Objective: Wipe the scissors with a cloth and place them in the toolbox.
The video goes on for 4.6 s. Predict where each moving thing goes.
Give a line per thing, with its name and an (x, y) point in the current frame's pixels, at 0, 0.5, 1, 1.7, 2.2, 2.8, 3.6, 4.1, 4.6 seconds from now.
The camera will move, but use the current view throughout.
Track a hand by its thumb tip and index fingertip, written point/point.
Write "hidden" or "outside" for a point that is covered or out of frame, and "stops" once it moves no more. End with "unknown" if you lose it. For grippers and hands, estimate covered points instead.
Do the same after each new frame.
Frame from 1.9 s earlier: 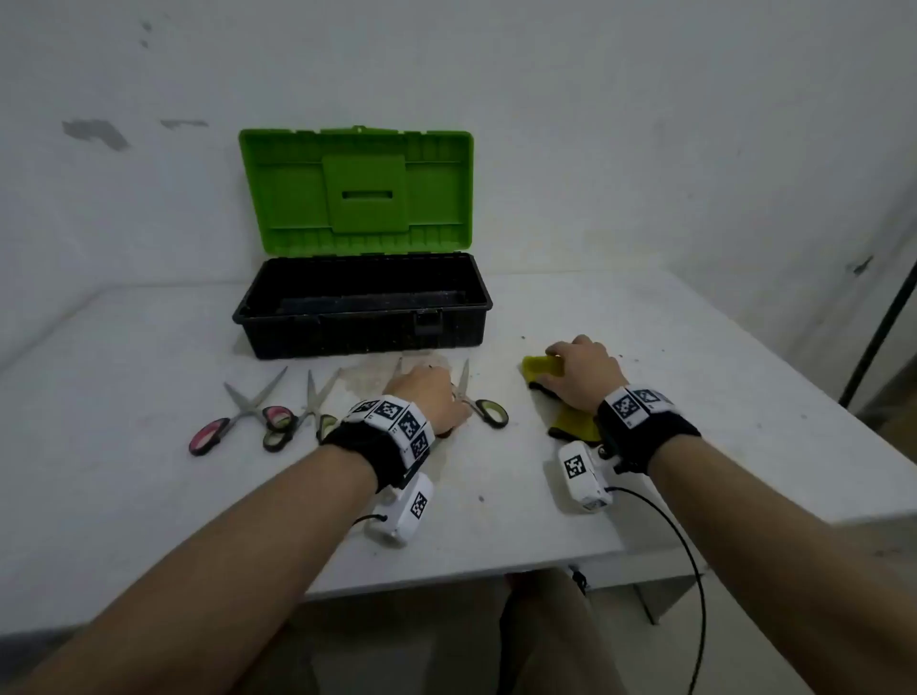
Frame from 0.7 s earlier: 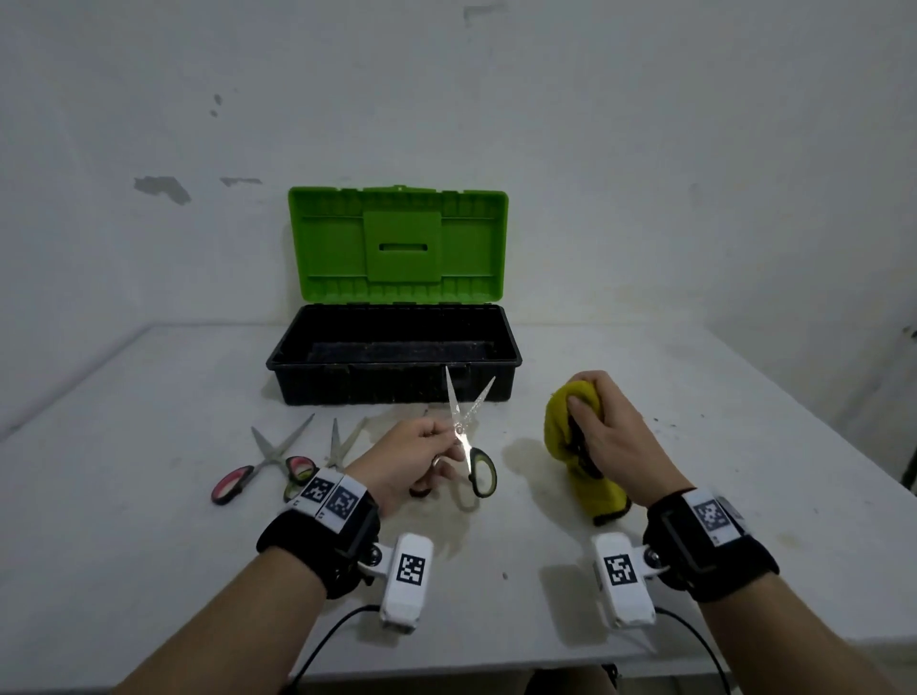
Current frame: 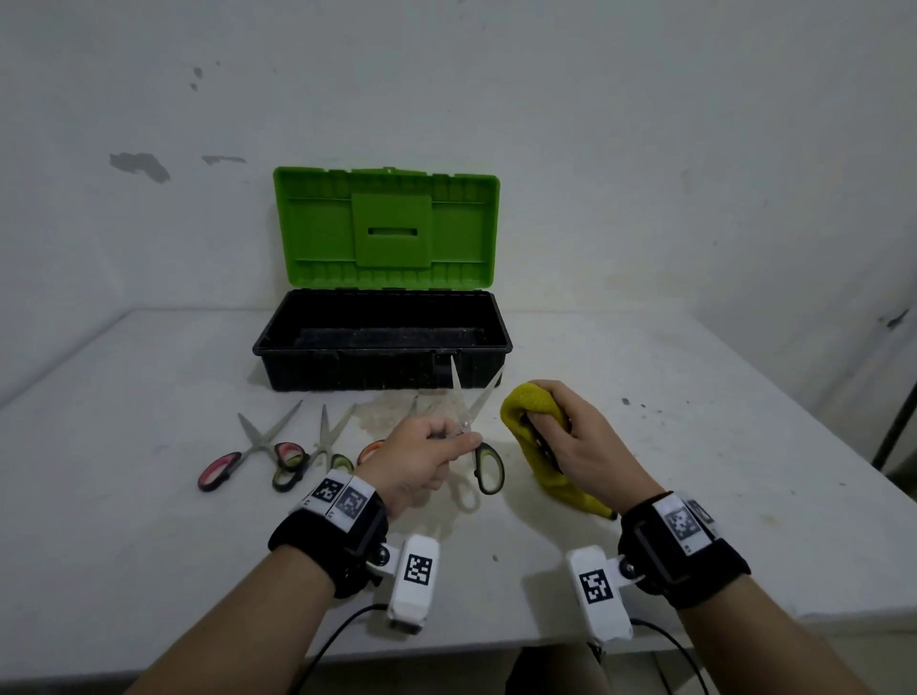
scissors with black and light green handles: (467, 430) (467, 438) (472, 437) (482, 440) (484, 439) (487, 443) (487, 452) stops
yellow cloth: (542, 449) (543, 456) (516, 412) (506, 430) (505, 416) (495, 424) (591, 496) (519, 411) (499, 432)
left hand: (477, 438)/(455, 449) (473, 450)/(480, 445) (482, 433)/(472, 459) (494, 439)/(479, 470) (494, 442)/(485, 467) (500, 448)/(482, 469) (496, 460)/(471, 482) (498, 456)/(487, 476) (502, 457)/(490, 477)
right hand: (534, 404)/(518, 398) (533, 409)/(516, 407) (517, 418)/(509, 390) (496, 429)/(493, 414) (504, 422)/(501, 414) (505, 432)/(499, 430) (552, 415)/(536, 400) (543, 437)/(523, 419) (526, 462)/(505, 443)

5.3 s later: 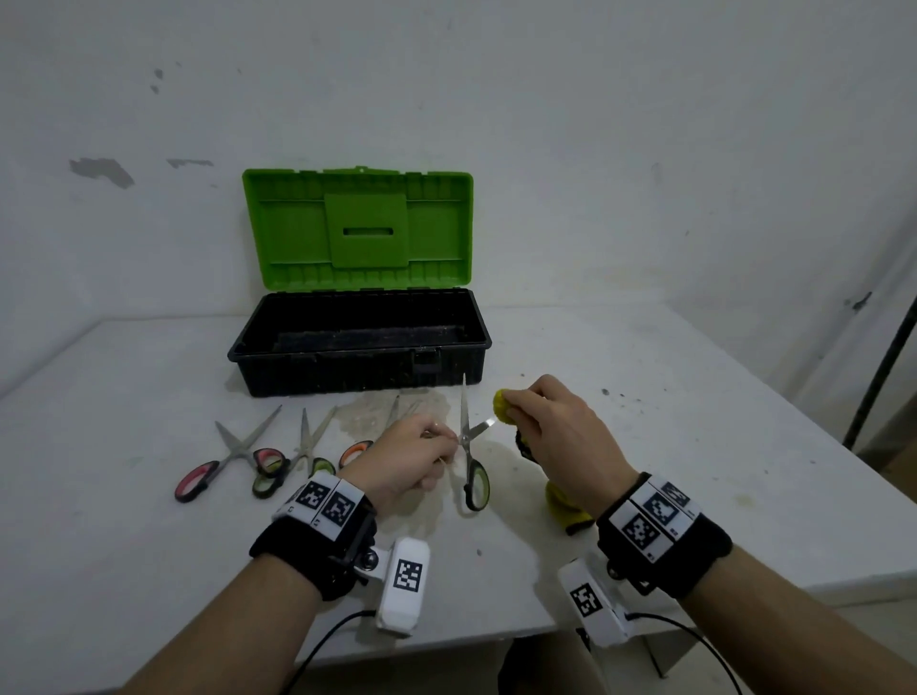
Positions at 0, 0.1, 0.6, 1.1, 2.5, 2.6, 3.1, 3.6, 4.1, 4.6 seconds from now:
scissors with black and light green handles: (466, 443) (466, 436) (466, 417) (467, 435) (459, 432) stops
yellow cloth: (562, 499) (563, 500) (562, 504) (558, 509) (475, 414) (479, 408) (470, 418) (476, 412) (481, 409) (489, 397)
left hand: (451, 447)/(453, 442) (452, 440)/(453, 436) (452, 405)/(452, 414) (459, 427)/(458, 420) (458, 405)/(471, 443) (454, 407)/(466, 440) (453, 405)/(466, 438) (462, 403)/(467, 435) (458, 400)/(464, 429) (447, 393)/(453, 417)
right hand: (512, 407)/(503, 399) (510, 407)/(503, 401) (504, 405)/(497, 401) (502, 410)/(492, 400) (491, 443)/(489, 431) (494, 433)/(492, 422) (488, 445)/(485, 432) (495, 432)/(486, 426) (500, 434)/(493, 423) (502, 412)/(498, 409)

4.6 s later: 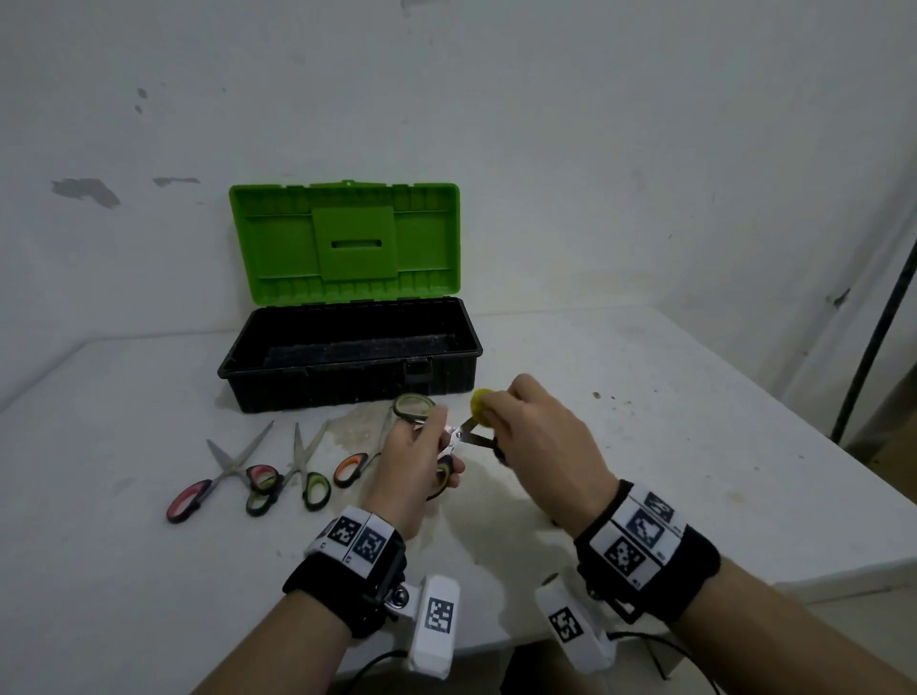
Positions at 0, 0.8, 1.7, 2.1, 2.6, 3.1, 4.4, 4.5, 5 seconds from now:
scissors with black and light green handles: (454, 436) (435, 444) (451, 444) (456, 447) (453, 440) (459, 442) (464, 438) (459, 438) (461, 450)
yellow cloth: (481, 406) (441, 433) (541, 532) (541, 529) (546, 529) (539, 530) (579, 491) (578, 494) (560, 518)
left hand: (439, 403)/(447, 426) (418, 404)/(453, 411) (415, 413)/(443, 432) (419, 410)/(452, 431) (413, 411)/(442, 427) (426, 407)/(454, 427) (463, 456)/(439, 439) (467, 459)/(443, 440) (459, 443)/(453, 458)
right hand: (494, 419)/(491, 417) (455, 451)/(453, 444) (498, 445)/(482, 437) (498, 442)/(488, 436) (513, 460)/(493, 442) (500, 450)/(483, 434) (546, 382)/(538, 376) (546, 385)/(537, 380) (512, 423)/(504, 410)

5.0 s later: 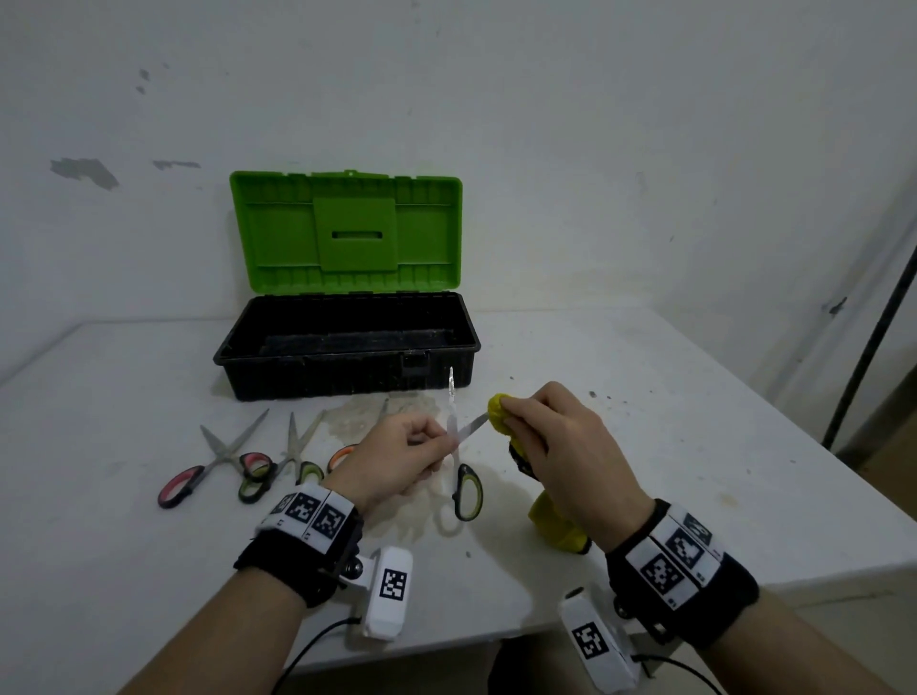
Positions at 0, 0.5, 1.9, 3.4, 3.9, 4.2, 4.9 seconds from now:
scissors with black and light green handles: (456, 443) (466, 450) (467, 443) (469, 455) (467, 454) (471, 452) (469, 430)
yellow cloth: (553, 513) (536, 528) (548, 517) (542, 522) (553, 508) (552, 510) (546, 518)
left hand: (454, 436)/(448, 451) (462, 442)/(448, 453) (467, 445)/(453, 458) (468, 457)/(454, 469) (454, 468)/(462, 459) (459, 461)/(467, 447) (454, 420)/(450, 418)
right hand: (509, 417)/(500, 404) (472, 442)/(475, 432) (515, 429)/(496, 420) (510, 448)/(492, 434) (528, 410)/(521, 402) (515, 411)/(510, 403) (499, 418)/(490, 410)

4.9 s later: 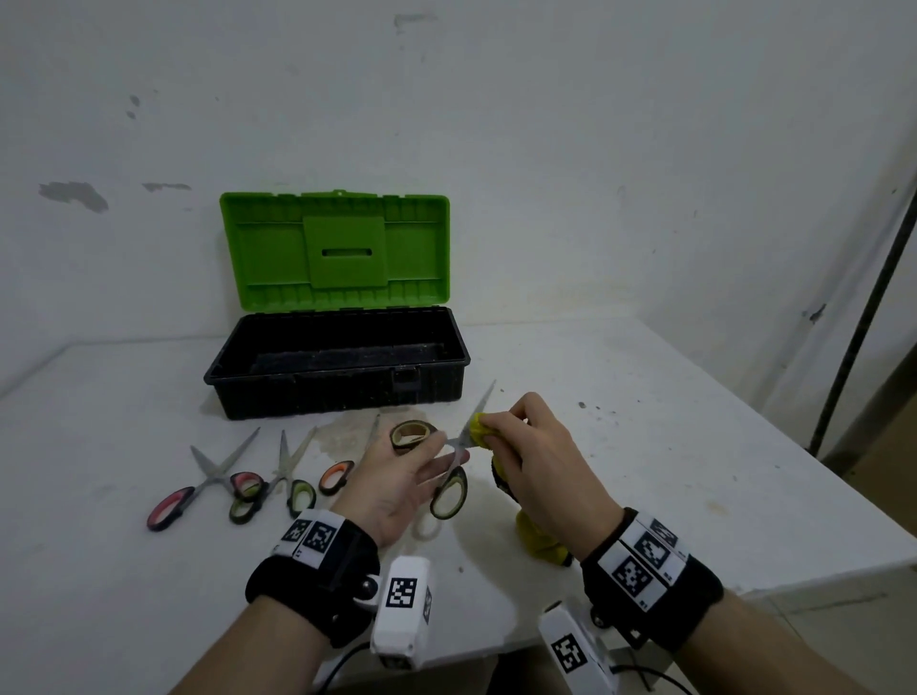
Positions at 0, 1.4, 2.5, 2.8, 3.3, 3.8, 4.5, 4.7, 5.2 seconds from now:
scissors with black and light green handles: (458, 444) (447, 448) (451, 447) (444, 448) (447, 446) (443, 447) (427, 454) (437, 458) (440, 458)
yellow cloth: (536, 530) (538, 518) (528, 521) (458, 432) (464, 426) (535, 513) (433, 447) (512, 552) (501, 563)
left hand: (444, 435)/(439, 433) (435, 433)/(446, 451) (437, 431)/(451, 447) (439, 426)/(453, 442) (440, 425)/(454, 441) (415, 409)/(442, 432) (409, 417)/(447, 439) (406, 418)/(442, 439) (420, 424)/(455, 444)
right hand: (488, 432)/(478, 424) (497, 414)/(489, 411) (484, 429)/(480, 429) (468, 446)/(464, 446) (470, 432)/(467, 435) (491, 407)/(489, 409) (443, 464)/(439, 462) (453, 442)/(453, 448) (451, 461)/(451, 464)

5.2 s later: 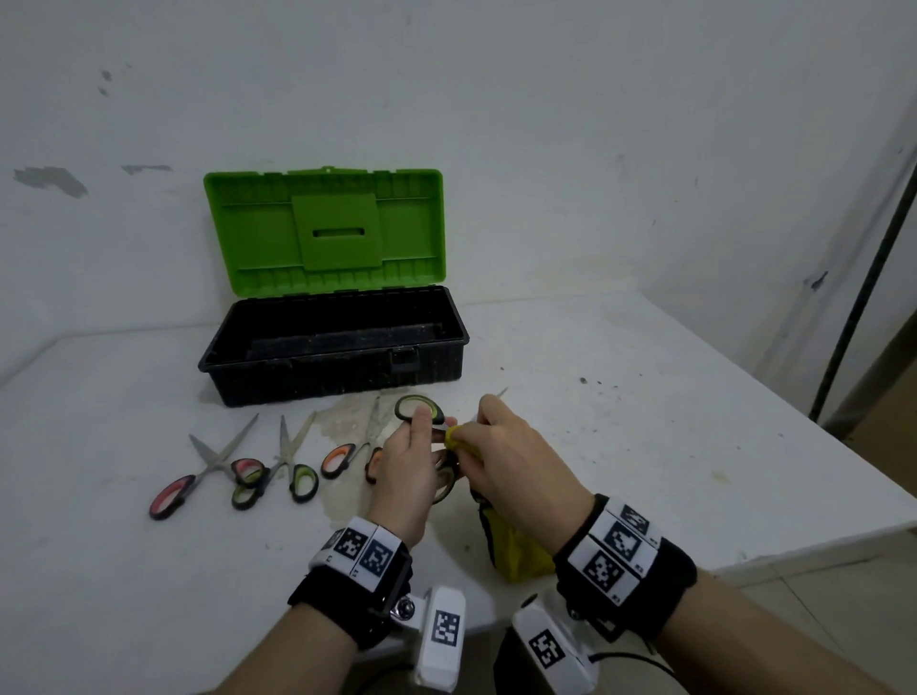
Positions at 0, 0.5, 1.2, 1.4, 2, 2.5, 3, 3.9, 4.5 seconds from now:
scissors with black and light green handles: (443, 437) (450, 429) (452, 423) (430, 417) (437, 405) (464, 386) (446, 371) (406, 314) hidden
yellow cloth: (507, 539) (513, 528) (512, 524) (541, 504) (538, 485) (539, 496) stops
left hand: (421, 404)/(457, 423) (413, 394)/(450, 416) (409, 400)/(448, 408) (390, 396)/(425, 408) (390, 376)/(427, 395) (421, 383)/(423, 373) (423, 409)/(418, 404) (338, 334)/(342, 334) (222, 328)/(232, 328)
right hand: (454, 440)/(454, 443) (476, 428)/(468, 426) (478, 429)/(476, 433) (532, 414)/(531, 421) (505, 420)/(528, 445) (471, 417)/(471, 436) (455, 396)/(452, 413) (401, 340)/(421, 364) (398, 339)/(422, 334)

